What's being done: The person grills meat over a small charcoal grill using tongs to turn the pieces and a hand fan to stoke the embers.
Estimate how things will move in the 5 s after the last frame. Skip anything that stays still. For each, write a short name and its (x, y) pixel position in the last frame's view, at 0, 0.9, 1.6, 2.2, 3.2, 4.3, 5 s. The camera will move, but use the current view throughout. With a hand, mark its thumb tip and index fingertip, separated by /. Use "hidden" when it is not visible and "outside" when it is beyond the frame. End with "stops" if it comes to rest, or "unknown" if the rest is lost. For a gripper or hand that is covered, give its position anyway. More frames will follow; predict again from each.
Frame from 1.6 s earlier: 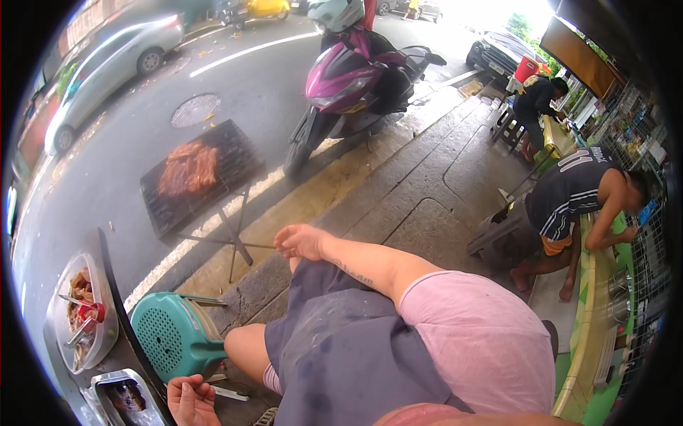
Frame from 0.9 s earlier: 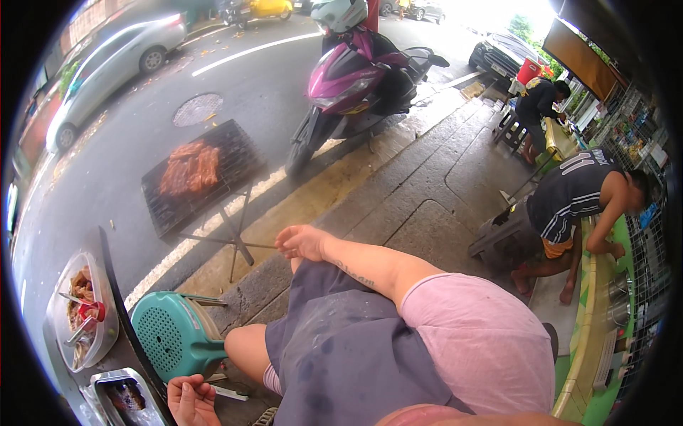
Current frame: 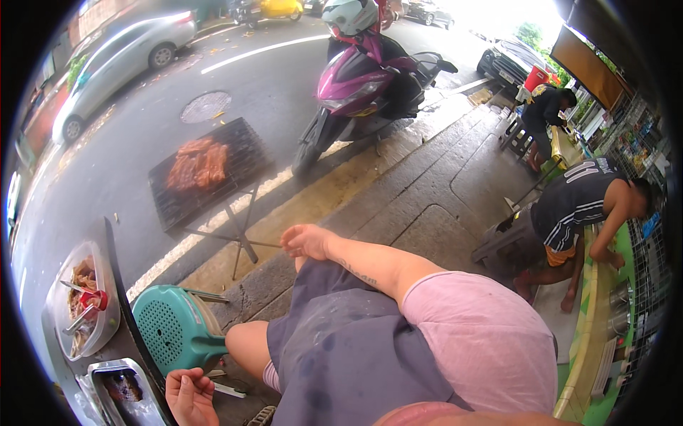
metal tongs with red handle: (86, 302) (86, 302) (86, 302) (86, 302) (76, 322) (181, 208) (181, 204)
left hand: (184, 377)/(188, 373) (185, 378)/(189, 373) (186, 373)/(189, 371) (186, 375)/(190, 373) (88, 257)/(80, 281) (189, 232)/(168, 231) (176, 235)/(173, 235)

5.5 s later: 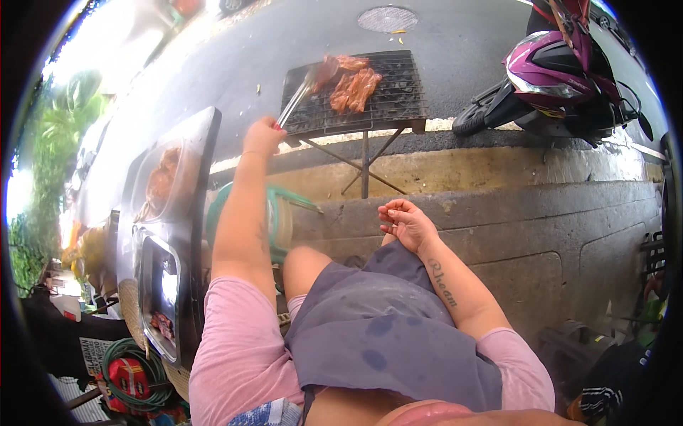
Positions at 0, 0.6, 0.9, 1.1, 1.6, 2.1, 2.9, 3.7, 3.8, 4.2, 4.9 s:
metal tongs with red handle: (293, 104) (284, 122) (283, 122) (292, 123) (304, 143) (239, 177) (245, 219) (236, 223) (233, 225) (244, 245) (244, 242)
left hand: (284, 134)/(281, 133) (274, 148)/(267, 141) (280, 146)/(273, 145) (286, 154)/(276, 147) (295, 178)/(285, 164) (247, 208)/(246, 203) (245, 249)/(243, 234) (238, 247)/(241, 240) (234, 249)/(238, 241) (240, 271)/(243, 260) (242, 272)/(243, 256)
right hand: (391, 211)/(392, 206) (386, 212)/(387, 207) (386, 212)/(387, 207) (387, 212)/(387, 207) (385, 212)/(386, 207) (386, 210)/(384, 211) (377, 222)/(376, 220) (383, 229)/(383, 225) (383, 230)/(384, 226) (381, 225)/(382, 222) (383, 223)/(385, 218)

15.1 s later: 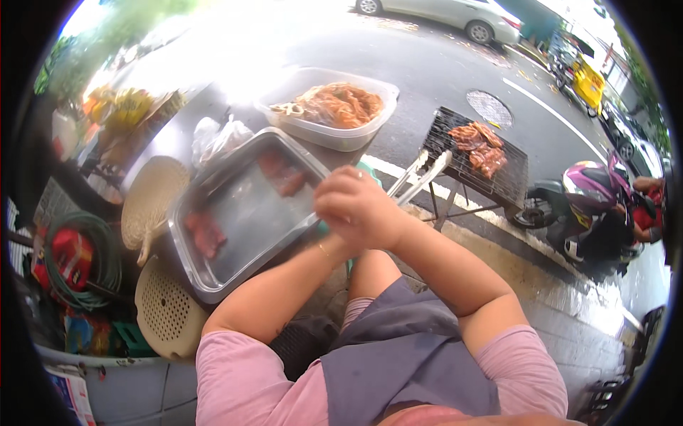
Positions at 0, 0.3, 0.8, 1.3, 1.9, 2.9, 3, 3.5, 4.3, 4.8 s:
metal tongs with red handle: (409, 183) (397, 176) (362, 129) (356, 115) (376, 114) (483, 148) (483, 148) (481, 153) (479, 158) (476, 162)
left hand: (391, 223)/(387, 202) (386, 212)/(383, 208) (360, 122)/(355, 145) (357, 108)/(353, 123) (366, 109)/(368, 123) (482, 150)/(477, 161) (482, 152)/(475, 162) (479, 160)/(472, 165) (478, 168)/(471, 171) (476, 174)/(469, 178)
right hand: (337, 216)/(329, 209) (453, 249)/(453, 244) (487, 275)/(488, 275) (468, 280)/(468, 279) (475, 270)/(476, 268) stops

